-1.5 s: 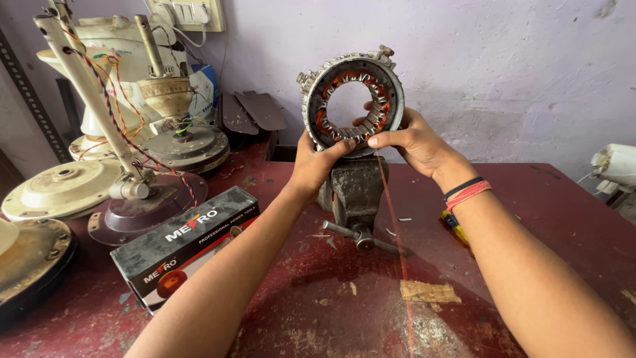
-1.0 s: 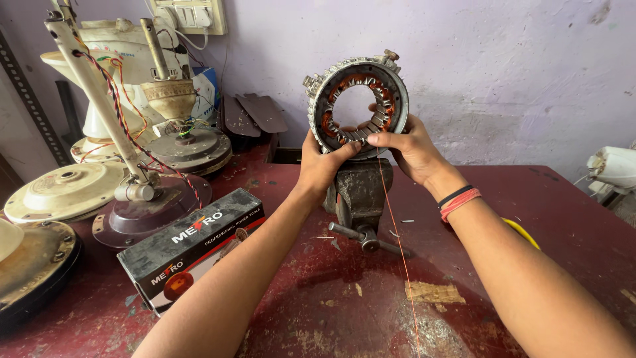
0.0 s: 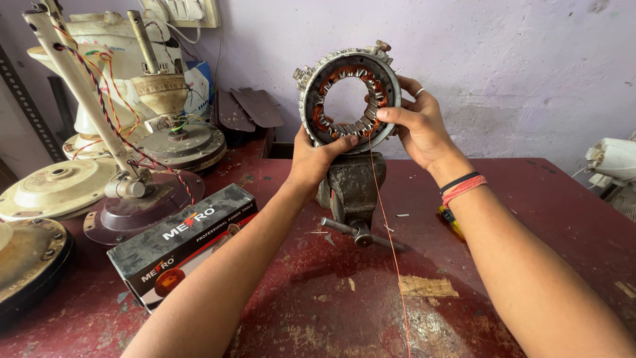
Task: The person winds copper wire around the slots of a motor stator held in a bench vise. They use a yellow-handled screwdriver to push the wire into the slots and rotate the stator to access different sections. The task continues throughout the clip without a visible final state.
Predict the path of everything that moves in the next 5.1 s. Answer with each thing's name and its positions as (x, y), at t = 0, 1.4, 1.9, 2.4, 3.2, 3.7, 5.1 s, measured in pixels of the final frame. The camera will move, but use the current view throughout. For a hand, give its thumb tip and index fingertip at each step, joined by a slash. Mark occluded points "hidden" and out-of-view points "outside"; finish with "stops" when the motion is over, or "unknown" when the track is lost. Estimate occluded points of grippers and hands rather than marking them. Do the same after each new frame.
thin copper wire strand: (392, 244) (353, 264) (339, 259) (366, 249) (359, 254) (359, 231) (360, 240)
left hand: (354, 138)/(333, 121) (356, 141)/(335, 120) (350, 139)/(338, 121) (352, 138)/(330, 114) (371, 182)/(371, 155) (360, 160)/(360, 145) (357, 162)/(364, 133)
right hand: (381, 114)/(388, 79) (355, 228)/(354, 221) (337, 226)/(335, 218) (370, 221)/(354, 216) (365, 221)/(345, 215) (358, 125)/(352, 126) (342, 187)/(355, 188)

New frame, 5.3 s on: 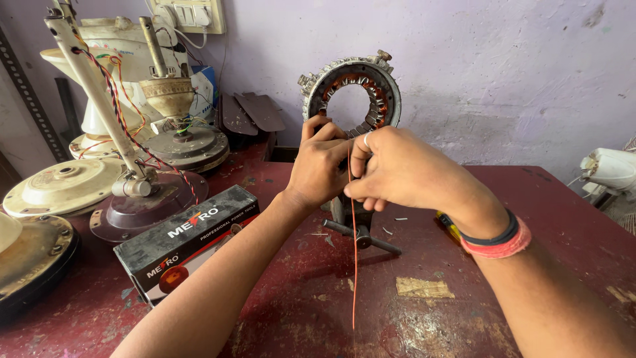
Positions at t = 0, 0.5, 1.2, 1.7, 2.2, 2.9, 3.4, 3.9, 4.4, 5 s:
thin copper wire strand: (355, 239) (374, 239) (378, 233) (373, 237) (376, 231) (380, 232) (377, 238) (380, 247) (379, 247) (368, 247)
left hand: (358, 164)/(363, 143) (365, 151)/(356, 125) (358, 146)/(352, 133) (352, 147)/(346, 140) (328, 146)/(327, 119) (315, 150)/(324, 99) (354, 146)/(334, 115) (357, 147)/(338, 120) (355, 144)/(334, 118) (353, 141)/(335, 114)
right hand: (346, 188)/(361, 180) (380, 150)/(378, 139) (373, 128)/(369, 125) (367, 158)/(368, 148) (370, 129)/(365, 123) (369, 127)/(368, 123) (364, 125)/(366, 124) (374, 163)/(375, 162) (371, 157)/(370, 153) (361, 159)/(361, 153)

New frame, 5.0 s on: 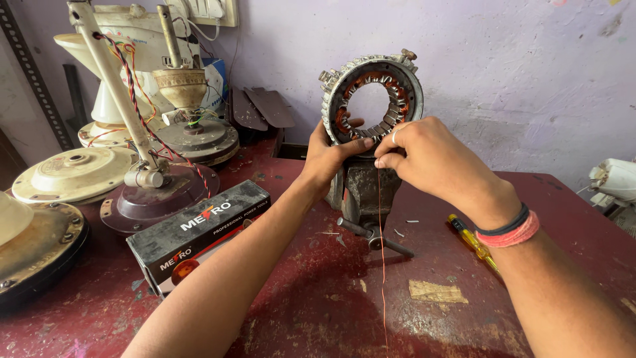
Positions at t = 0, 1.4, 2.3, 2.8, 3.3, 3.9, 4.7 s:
thin copper wire strand: (382, 249) (385, 248) (383, 247) (385, 250) (380, 254) (311, 305) (379, 229)
right hand: (378, 160)/(377, 153) (381, 150)/(381, 147) (385, 164)/(382, 161) (396, 162)/(388, 162) (395, 168)/(390, 169) (337, 293)/(345, 291) (384, 139)/(384, 107)

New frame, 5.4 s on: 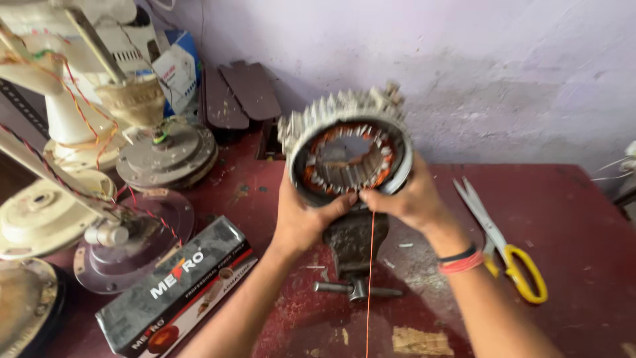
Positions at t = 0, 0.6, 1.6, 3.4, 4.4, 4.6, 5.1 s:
thin copper wire strand: (371, 268) (366, 253) (365, 280) hidden (363, 222) (371, 235) (373, 283)
left hand: (354, 197)/(322, 151) (351, 216)/(341, 186) (355, 224)/(344, 193) (355, 227)/(337, 193) (355, 225)/(345, 195) stops
right hand: (361, 195)/(367, 135) (362, 209)/(361, 179) (369, 239)/(388, 228) unknown

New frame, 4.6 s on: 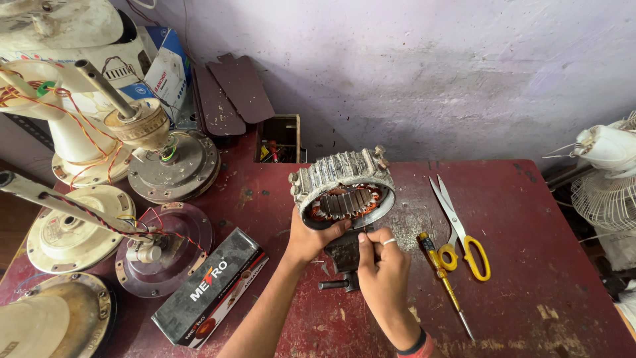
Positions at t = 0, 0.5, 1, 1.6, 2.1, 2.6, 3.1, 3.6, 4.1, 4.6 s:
thin copper wire strand: (365, 231) (366, 266) (364, 261) (360, 253) (362, 246) (360, 247) (362, 251) (362, 252) (361, 255) (359, 262)
right hand: (362, 238)/(364, 248) (370, 302)/(370, 308) unknown

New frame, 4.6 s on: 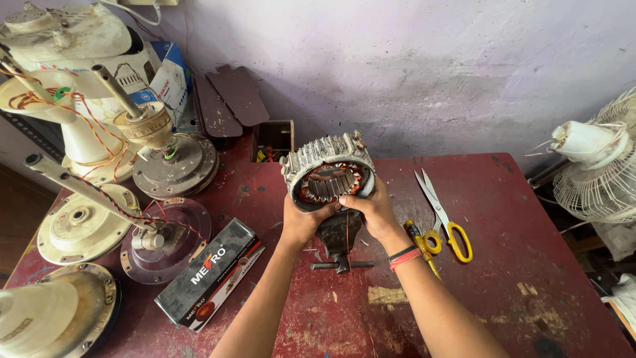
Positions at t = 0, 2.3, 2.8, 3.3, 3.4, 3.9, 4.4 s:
thin copper wire strand: (347, 244) hidden (346, 267) (350, 285) (355, 281) (350, 212) (336, 197)
left hand: (340, 205)/(327, 183) (325, 213)/(285, 188) (344, 241)/(349, 224) (344, 242)/(347, 227) (343, 240)/(346, 226) (347, 232)/(342, 222) (332, 224)/(328, 213)

